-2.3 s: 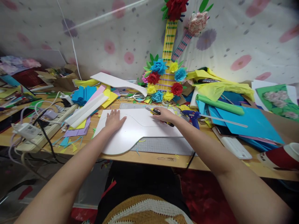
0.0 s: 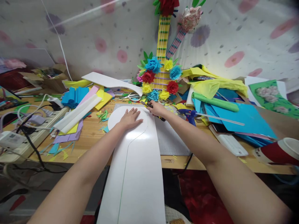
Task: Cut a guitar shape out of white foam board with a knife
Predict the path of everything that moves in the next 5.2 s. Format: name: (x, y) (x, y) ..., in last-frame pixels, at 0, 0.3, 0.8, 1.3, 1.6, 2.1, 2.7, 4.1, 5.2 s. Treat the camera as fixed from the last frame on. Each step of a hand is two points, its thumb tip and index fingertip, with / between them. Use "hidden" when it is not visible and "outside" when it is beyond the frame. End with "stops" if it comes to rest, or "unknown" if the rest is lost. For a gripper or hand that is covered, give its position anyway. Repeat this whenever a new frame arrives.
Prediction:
black and yellow utility knife: (155, 111) (150, 108) (148, 107) (149, 107) (149, 106) (148, 105) (149, 105) (151, 109) (154, 114)
right hand: (147, 108)/(149, 105) (144, 109)/(143, 104) (143, 108)/(141, 104) (144, 108)/(141, 103) (144, 108)/(141, 103) (144, 107)/(141, 104) (145, 108)/(142, 105) (146, 110)/(144, 106) (148, 113)/(148, 112)

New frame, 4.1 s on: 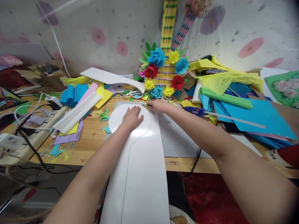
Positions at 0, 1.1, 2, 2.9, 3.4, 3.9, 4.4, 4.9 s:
white foam board with green guitar outline: (138, 153) (138, 153) (138, 153) (144, 142) (143, 142) (144, 142) (145, 140) (141, 134)
black and yellow utility knife: (154, 106) (157, 112) (158, 115) (144, 104) (145, 105) (146, 105) (144, 105) (138, 103)
left hand: (142, 116)/(141, 109) (142, 115)/(141, 109) (142, 115)/(140, 109) (130, 109)/(127, 101) (130, 109)/(128, 101) (130, 109)/(128, 101) (128, 110)/(125, 103) (124, 111)/(125, 105)
right hand: (149, 108)/(146, 104) (150, 111)/(151, 109) (152, 113)/(152, 110) (140, 107)/(137, 103) (141, 107)/(139, 104) (142, 108)/(140, 106) (140, 107)/(138, 104) (135, 106)/(131, 103)

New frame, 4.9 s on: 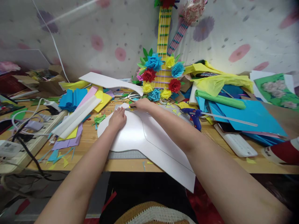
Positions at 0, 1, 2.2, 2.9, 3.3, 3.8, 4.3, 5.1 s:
black and yellow utility knife: (137, 106) (139, 107) (142, 113) (135, 109) (136, 110) (138, 111) (139, 112) (143, 114)
right hand: (134, 110)/(130, 106) (136, 110)/(133, 107) (141, 113)/(138, 112) (132, 112)/(130, 110) (134, 112)/(131, 110) (136, 113)/(132, 111) (138, 114)/(134, 112) (140, 116)/(137, 113)

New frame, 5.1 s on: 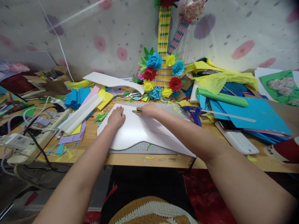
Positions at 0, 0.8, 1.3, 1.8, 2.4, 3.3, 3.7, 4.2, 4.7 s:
white foam board with green guitar outline: (141, 129) (140, 128) (140, 128) (140, 128) (140, 128) (143, 138) (147, 147) stops
black and yellow utility knife: (143, 111) (147, 117) (146, 115) (146, 117) (148, 119) (156, 108) (140, 108) (143, 106) (140, 105)
right hand: (140, 113)/(138, 111) (145, 115)/(143, 115) (145, 115)/(142, 114) (147, 118)/(144, 117) (148, 121)/(145, 120) (151, 107)/(149, 103) (134, 110)/(134, 107) (137, 107)/(138, 104) (135, 108)/(136, 104)

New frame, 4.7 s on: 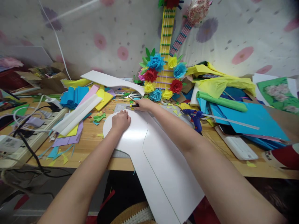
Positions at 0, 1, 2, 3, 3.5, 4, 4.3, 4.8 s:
black and yellow utility knife: (140, 106) (141, 105) (145, 107) (149, 111) (152, 114) (167, 112) (168, 115) (169, 118)
left hand: (127, 116)/(127, 115) (127, 116)/(127, 115) (127, 116)/(127, 115) (126, 116)/(126, 114) (126, 116)/(126, 114) (126, 116)/(127, 114) (126, 116)/(127, 114) (138, 120)/(132, 112)
right hand: (135, 109)/(136, 106) (137, 109)/(135, 105) (141, 110)/(140, 107) (145, 114)/(146, 112) (148, 116)/(151, 116) (159, 112)/(164, 105) (158, 113)/(164, 109) (145, 113)/(149, 114)

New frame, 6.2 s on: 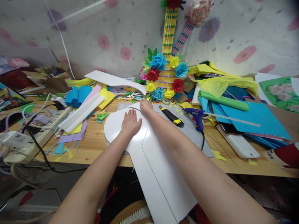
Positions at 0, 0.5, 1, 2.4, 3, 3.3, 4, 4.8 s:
white foam board with green guitar outline: (146, 146) (146, 145) (143, 142) (143, 141) (139, 132) (139, 130) (139, 129) hidden
black and yellow utility knife: (171, 116) (171, 116) (171, 116) (171, 116) (171, 116) (171, 116) (159, 112) (137, 109)
left hand: (141, 118)/(135, 111) (139, 117)/(132, 110) (139, 116)/(132, 110) (138, 116)/(131, 109) (135, 115)/(133, 110) (137, 121)/(134, 113) (136, 120)/(133, 113) unknown
right hand: (141, 100)/(142, 102) (141, 106)/(145, 108) (142, 109)/(147, 111) (145, 112)/(150, 115) (138, 106)/(143, 107) (146, 107)/(147, 104) (149, 107)/(149, 106) (132, 111)/(132, 108)

